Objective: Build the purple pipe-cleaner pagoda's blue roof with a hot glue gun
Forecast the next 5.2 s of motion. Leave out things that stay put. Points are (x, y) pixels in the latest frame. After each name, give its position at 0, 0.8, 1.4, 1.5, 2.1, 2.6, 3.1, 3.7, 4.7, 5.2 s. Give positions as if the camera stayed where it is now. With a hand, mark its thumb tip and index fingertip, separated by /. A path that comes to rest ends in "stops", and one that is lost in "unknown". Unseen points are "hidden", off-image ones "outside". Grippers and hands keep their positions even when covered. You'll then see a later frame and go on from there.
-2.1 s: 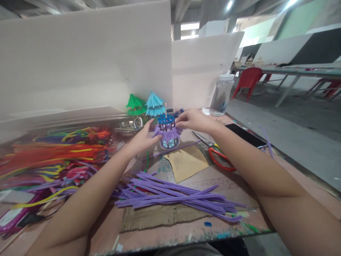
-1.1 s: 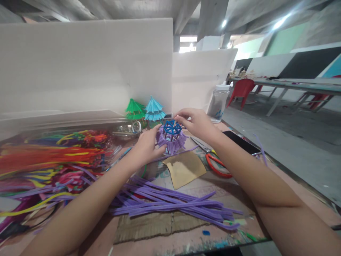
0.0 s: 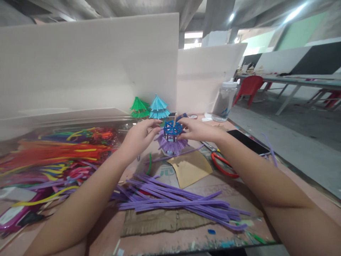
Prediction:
left hand: (161, 129)/(163, 124) (159, 129)/(157, 134) (166, 131)/(167, 136) (166, 132)/(165, 136) (157, 126)/(158, 131) (159, 128)/(158, 128) (159, 129)/(157, 128) (162, 135)/(163, 133) (167, 128)/(168, 130) (162, 128)/(160, 133)

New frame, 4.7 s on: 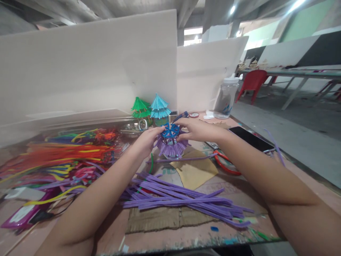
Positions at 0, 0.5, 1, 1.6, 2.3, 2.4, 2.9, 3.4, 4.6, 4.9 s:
left hand: (168, 127)/(169, 129) (163, 127)/(161, 132) (144, 113)/(145, 118) (159, 133)/(157, 135) (163, 135)/(163, 137) (159, 130)/(159, 132) (146, 116)/(146, 125) (157, 121)/(152, 131) (168, 130)/(168, 130) (167, 129)/(165, 122)
right hand: (176, 139)/(172, 130) (176, 138)/(171, 129) (179, 136)/(174, 128) (182, 136)/(174, 127) (182, 136)/(175, 127) (182, 135)/(175, 128) (184, 138)/(173, 131) (183, 137)/(173, 131) (175, 139)/(168, 132) (177, 135)/(170, 130)

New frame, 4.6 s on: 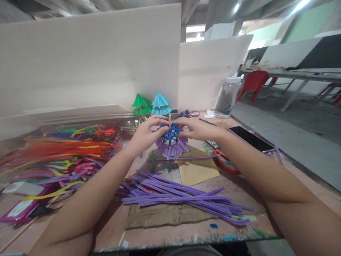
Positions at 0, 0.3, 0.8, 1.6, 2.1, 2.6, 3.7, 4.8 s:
left hand: (170, 128)/(170, 127) (168, 127)/(166, 119) (176, 139)/(168, 118) (176, 120)/(173, 128) (177, 121)/(175, 128) (177, 122)/(175, 129) (169, 112)/(173, 100) (174, 137)/(171, 109)
right hand: (176, 136)/(169, 130) (178, 133)/(171, 128) (186, 105)/(181, 105) (175, 108)/(175, 115) (172, 111)/(171, 117) (170, 113)/(168, 118) (180, 103)/(174, 103) (186, 104)/(180, 100)

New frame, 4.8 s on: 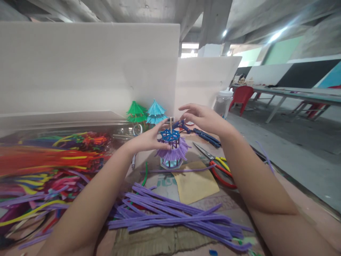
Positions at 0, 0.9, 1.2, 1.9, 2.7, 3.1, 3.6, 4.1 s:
purple and blue pipe-cleaner pagoda: (172, 149) (172, 141) (172, 142) stops
purple pipe cleaner: (180, 171) (180, 171) (180, 171) (180, 171) (178, 162) (169, 150) (157, 147) (142, 146)
left hand: (170, 148)/(168, 118) (174, 139)/(166, 114) (174, 140)/(166, 116) (148, 138)/(148, 140) (149, 157)/(153, 159) (149, 143)/(150, 145) (143, 121)/(141, 124) (125, 106)/(128, 108)
right hand: (183, 115)/(177, 111) (182, 118)/(177, 114) (182, 120)/(178, 116) (184, 123)/(181, 123) (189, 120)/(185, 120) (188, 120)/(183, 120) (187, 121)/(183, 122) (174, 136)/(174, 120)

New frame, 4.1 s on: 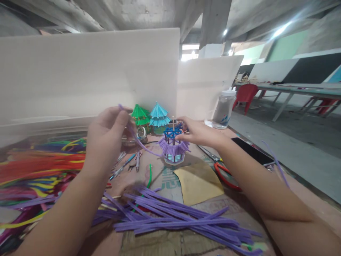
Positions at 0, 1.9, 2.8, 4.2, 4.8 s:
purple pipe cleaner: (147, 149) (150, 178) stops
purple pipe cleaner: (278, 164) (285, 165) (152, 194) (157, 164) (154, 169)
left hand: (129, 111)/(132, 112) (142, 141)/(140, 137) (172, 140)/(174, 142) (170, 129)/(170, 133) (171, 129)/(170, 135)
right hand: (177, 138)/(177, 122) (267, 153)/(261, 149) (154, 178)/(153, 183) (173, 127)/(170, 128) (171, 129)/(168, 130)

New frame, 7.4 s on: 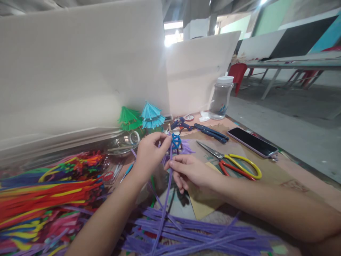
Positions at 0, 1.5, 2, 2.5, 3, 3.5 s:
purple pipe cleaner: (167, 196) (163, 194) (161, 200) stops
scissors with red and yellow handles: (229, 161) (228, 164) (228, 161) (234, 174) (216, 168) (212, 168)
right hand: (166, 163)/(166, 171) (224, 167)/(218, 159) (240, 170)/(224, 151) (224, 182)/(216, 167) (205, 180)/(203, 173) (202, 181)/(206, 174)

